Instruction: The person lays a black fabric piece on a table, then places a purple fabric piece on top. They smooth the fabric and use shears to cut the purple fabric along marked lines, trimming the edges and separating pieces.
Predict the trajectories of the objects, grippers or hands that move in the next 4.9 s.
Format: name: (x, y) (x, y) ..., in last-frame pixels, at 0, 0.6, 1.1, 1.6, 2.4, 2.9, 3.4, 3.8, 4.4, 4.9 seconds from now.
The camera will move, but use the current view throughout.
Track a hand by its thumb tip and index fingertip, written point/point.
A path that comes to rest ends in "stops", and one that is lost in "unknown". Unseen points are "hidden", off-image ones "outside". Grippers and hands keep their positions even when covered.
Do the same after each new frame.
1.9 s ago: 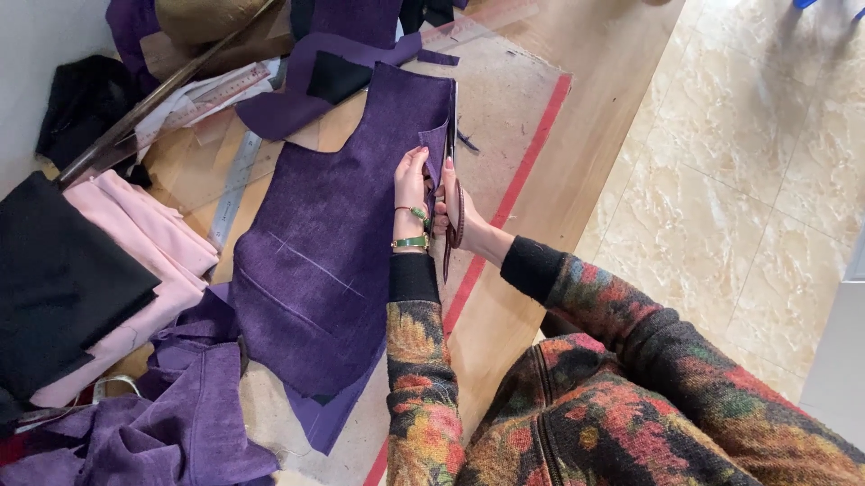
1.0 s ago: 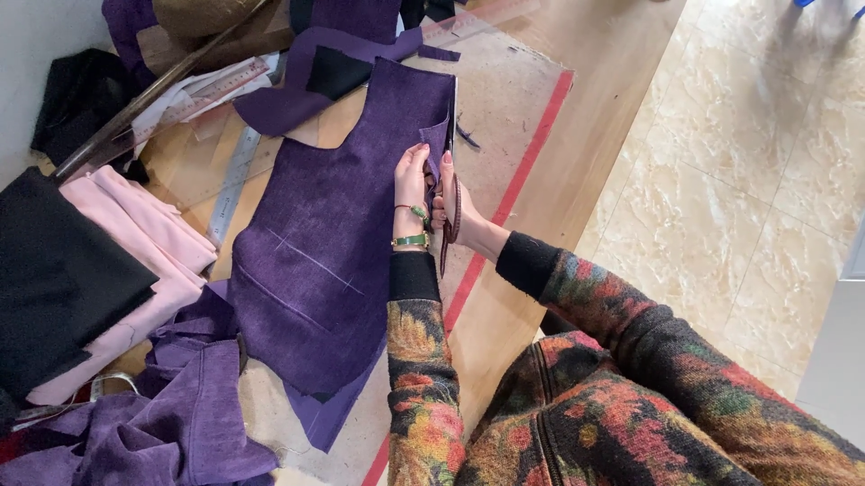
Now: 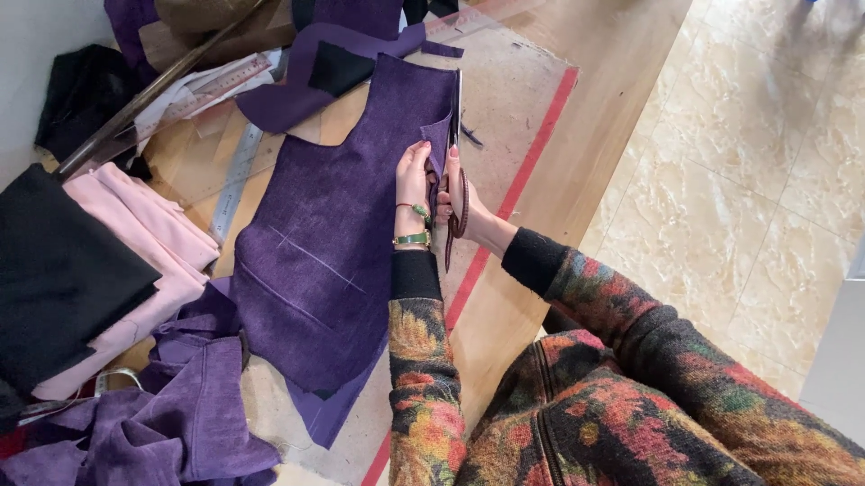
large tailor's shears: (456, 167) (453, 165) (457, 161) (458, 162) (560, 172) (560, 136) (583, 147) (583, 124) (587, 144) (626, 1)
left hand: (429, 143)/(428, 144) (426, 143)/(425, 144) (426, 144)/(426, 144) (428, 145)/(428, 145) (483, 185)/(472, 172) (507, 169)/(471, 153) (505, 160)/(463, 142) (502, 160)/(463, 141) (457, 98)/(455, 96) (584, 31)/(572, 18)
right hand: (454, 146)/(438, 183) (451, 146)/(431, 181) (460, 145)/(439, 182) (459, 145)/(442, 181) (574, 163)/(545, 194) (569, 114)/(562, 162) (579, 119)/(612, 160) (600, 97)/(559, 151) (609, 123)/(568, 164) outside/(603, 41)

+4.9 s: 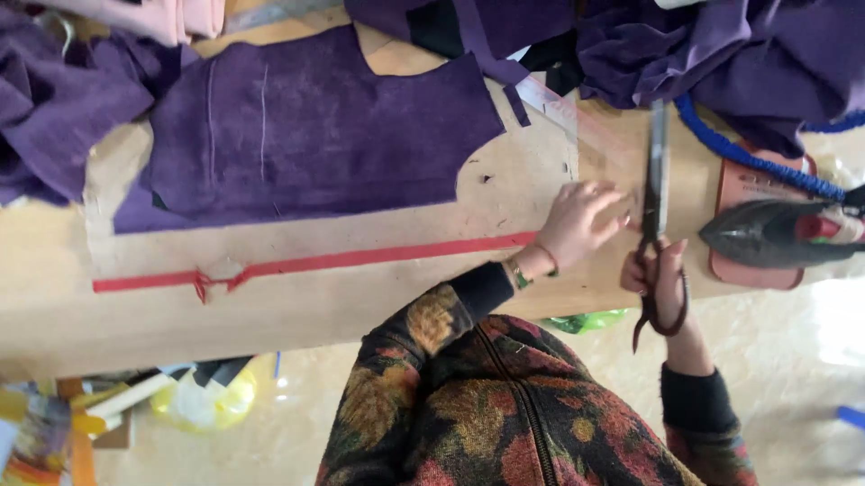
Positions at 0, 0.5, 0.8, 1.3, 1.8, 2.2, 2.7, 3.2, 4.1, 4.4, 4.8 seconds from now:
large tailor's shears: (653, 232) (575, 230) (585, 205) (568, 190) (553, 187) (553, 185) (553, 185) (543, 187) (539, 186) (538, 188) (532, 191)
left hand: (610, 215)/(613, 197) (480, 229)/(442, 199) (474, 210)/(448, 177) (476, 241)/(454, 214) (456, 225)/(450, 217) (453, 219)/(449, 215) (456, 218)/(450, 215) (458, 218)/(450, 216) (447, 209)/(441, 214) stops
right hand: (675, 238)/(613, 238) (607, 223)/(609, 260) (610, 201)/(576, 226) (591, 189)/(558, 201) (571, 193)/(535, 193) (571, 190)/(538, 189) (563, 193)/(546, 197) (552, 187)/(555, 199) (550, 193)/(531, 192) (550, 193)/(558, 202) (540, 193)/(560, 195)

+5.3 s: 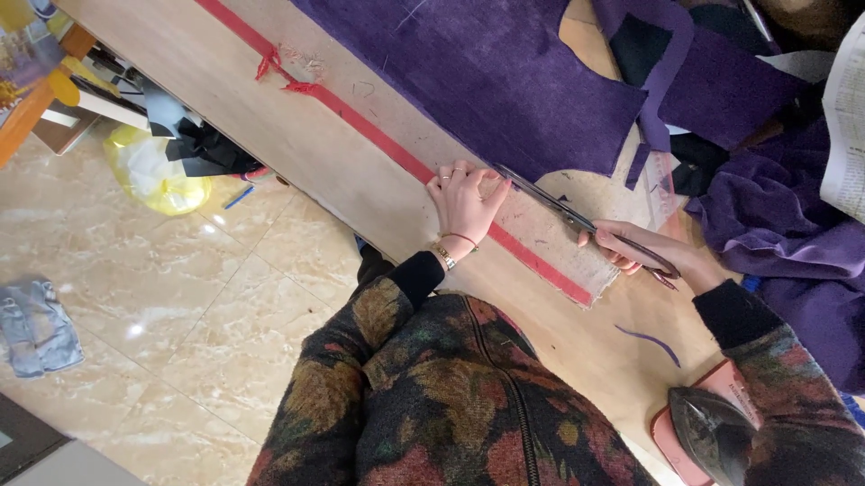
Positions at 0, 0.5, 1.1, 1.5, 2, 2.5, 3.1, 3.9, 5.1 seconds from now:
large tailor's shears: (584, 224) (580, 221) (577, 218) (575, 217) (567, 212) (573, 216) (565, 209) (561, 206) (543, 192)
left hand: (506, 182)/(493, 181) (499, 181)/(492, 181) (498, 183)/(492, 182) (490, 165)/(472, 167) (482, 166)/(475, 167) (482, 167)/(475, 168) (486, 162)/(469, 161) (473, 156)/(468, 157) (461, 147)/(456, 147)
right hand: (590, 226)/(601, 243) (584, 224)/(593, 244) (583, 218)/(587, 242) (574, 223)/(591, 242) (577, 211)/(578, 237) (588, 220)/(582, 247) (572, 209)/(561, 229) (567, 205)/(556, 224) (542, 187)/(553, 217)

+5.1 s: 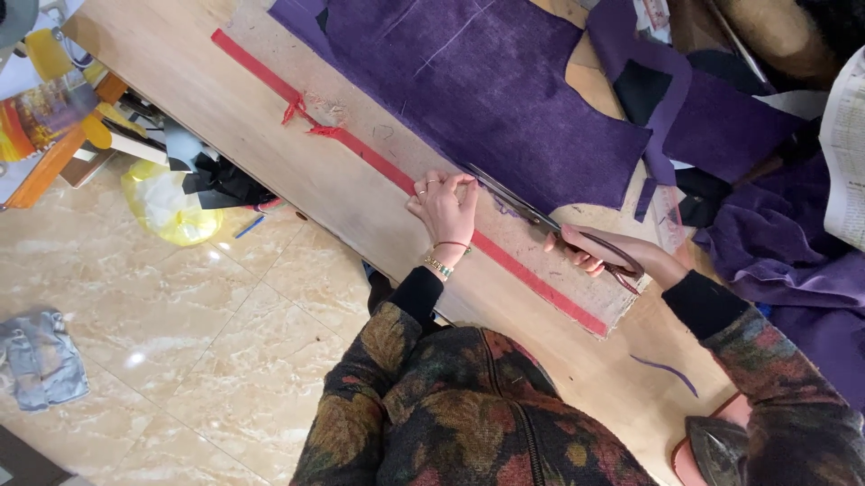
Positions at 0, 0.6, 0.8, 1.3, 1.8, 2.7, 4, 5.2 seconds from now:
large tailor's shears: (556, 228) (553, 226) (553, 225) (537, 212) (529, 206) (498, 182) (469, 158) (441, 138)
long purple fabric strip: hidden hidden hidden hidden (459, 173) (441, 156) (424, 145) (403, 134)
left hand: (475, 185)/(470, 185) (476, 177)/(462, 182) (469, 180)/(462, 180) (466, 181)/(461, 180) (466, 182)/(461, 182) (467, 183)/(460, 182) (460, 187)/(456, 187) (456, 196)/(452, 196)
right hand: (555, 223)/(566, 251) (550, 225)/(551, 244) (557, 223)/(551, 243) (538, 200)/(553, 236) (531, 196)/(531, 222) (506, 183)/(524, 205) (478, 146)/(496, 164) (448, 135)/(464, 146)

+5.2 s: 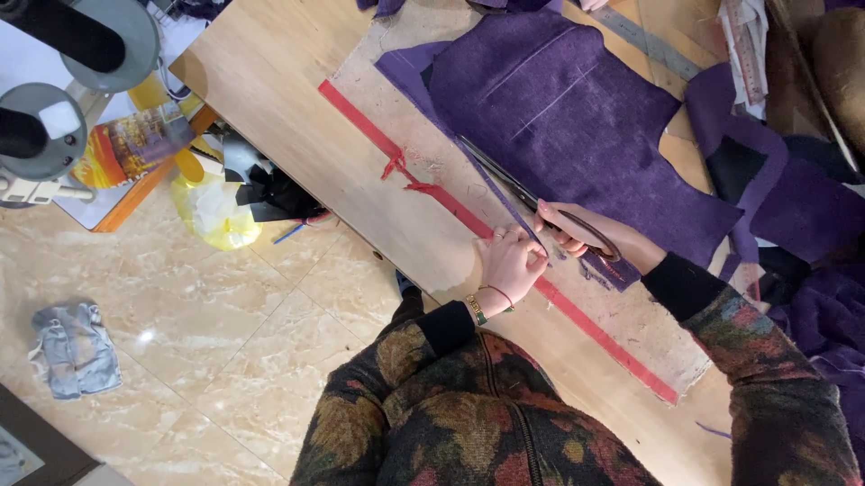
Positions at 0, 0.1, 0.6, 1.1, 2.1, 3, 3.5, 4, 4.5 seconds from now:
large tailor's shears: (538, 207) (538, 206) (528, 203) (521, 202) (506, 199) (499, 203) (469, 183) stops
long purple fabric strip: (511, 209) (511, 208) (509, 209) (505, 206) (497, 206) (465, 206) (456, 196) stops
left hand: (544, 261)/(540, 260) (543, 262)/(539, 261) (540, 264)/(536, 263) (538, 265)/(534, 263) (529, 266)/(526, 264) (448, 217)/(446, 210) (423, 147)/(424, 115) stops
right hand: (546, 205)/(562, 217) (545, 205)/(553, 217) (540, 207)/(548, 216) (524, 220)/(536, 225) (499, 210)/(509, 227) (504, 202)/(487, 210) (476, 176)/(471, 210) (461, 183)/(468, 215) (460, 187)/(465, 217)

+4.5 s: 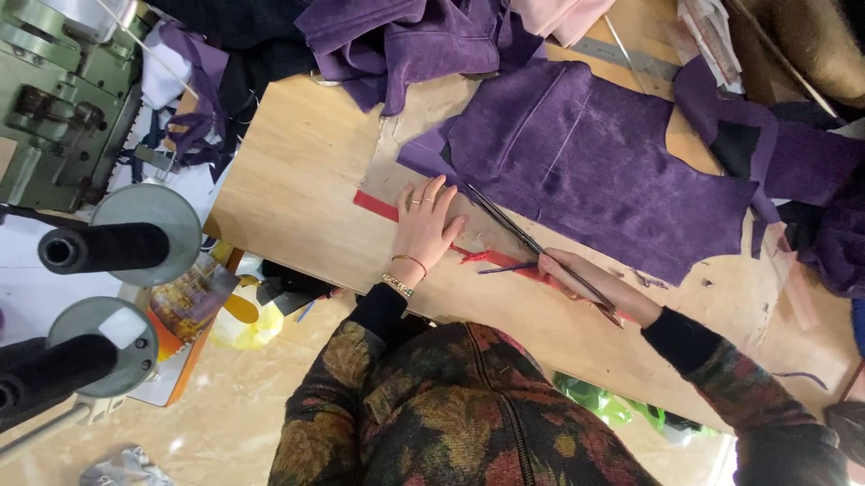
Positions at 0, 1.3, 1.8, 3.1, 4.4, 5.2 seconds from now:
large tailor's shears: (541, 251) (487, 242) (480, 244) (457, 244) (476, 234) (483, 225)
left hand: (464, 216)/(455, 187) (442, 204)/(436, 171) (438, 201)/(434, 167) (427, 150)/(446, 134) (427, 146)/(446, 131) (425, 146)/(440, 125)
right hand: (538, 255)/(546, 277) (491, 244)/(487, 271) (480, 247)/(478, 273) (458, 242)/(443, 266) (478, 233)/(470, 261) (480, 221)/(481, 253)

